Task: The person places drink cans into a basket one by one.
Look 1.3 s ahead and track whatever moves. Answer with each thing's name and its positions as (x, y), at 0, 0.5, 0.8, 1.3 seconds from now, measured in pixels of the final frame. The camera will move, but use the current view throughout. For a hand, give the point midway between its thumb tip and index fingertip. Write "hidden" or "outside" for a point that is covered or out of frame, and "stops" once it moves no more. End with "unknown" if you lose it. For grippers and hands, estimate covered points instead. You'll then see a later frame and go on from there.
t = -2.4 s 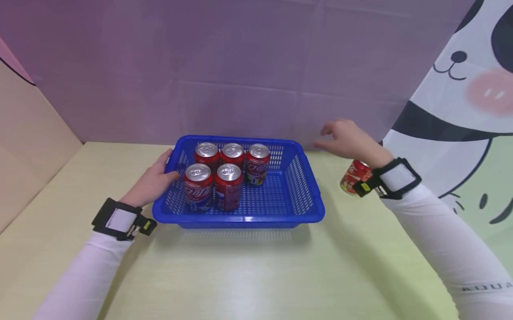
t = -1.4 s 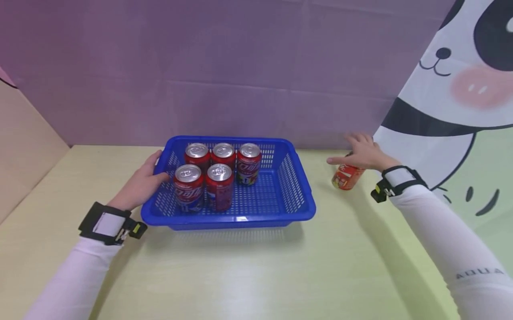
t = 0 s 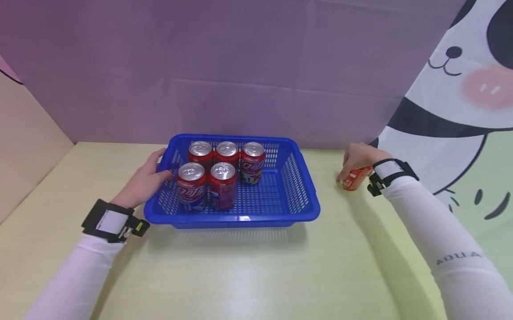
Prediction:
red cola can with orange graphic: (355, 175) (356, 175) (356, 175) (350, 148)
right hand: (342, 174) (343, 175) (341, 173) (338, 144)

